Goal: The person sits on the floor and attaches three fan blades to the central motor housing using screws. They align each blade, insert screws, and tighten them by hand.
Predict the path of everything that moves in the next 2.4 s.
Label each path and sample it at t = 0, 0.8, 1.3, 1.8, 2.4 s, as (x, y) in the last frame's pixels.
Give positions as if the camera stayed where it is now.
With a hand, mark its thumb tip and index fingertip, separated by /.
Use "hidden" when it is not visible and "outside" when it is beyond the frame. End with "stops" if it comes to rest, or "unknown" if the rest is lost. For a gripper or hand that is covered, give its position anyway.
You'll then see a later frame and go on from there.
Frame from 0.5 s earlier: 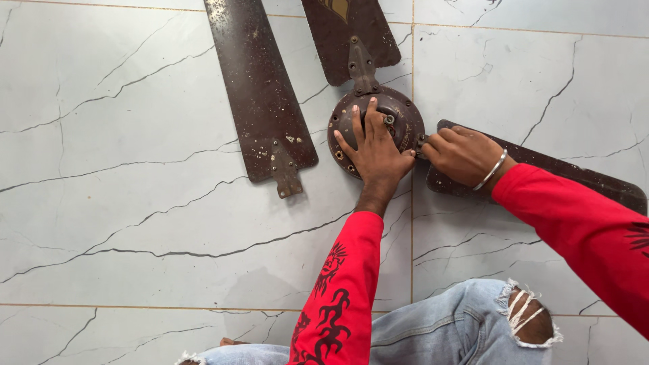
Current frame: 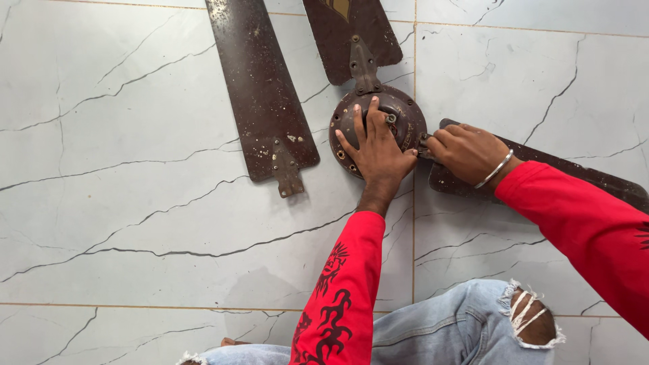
right hand: (440, 153)/(439, 145) (428, 148)/(437, 159) (435, 151)/(443, 147) (429, 157)/(434, 154) (433, 153)/(440, 150)

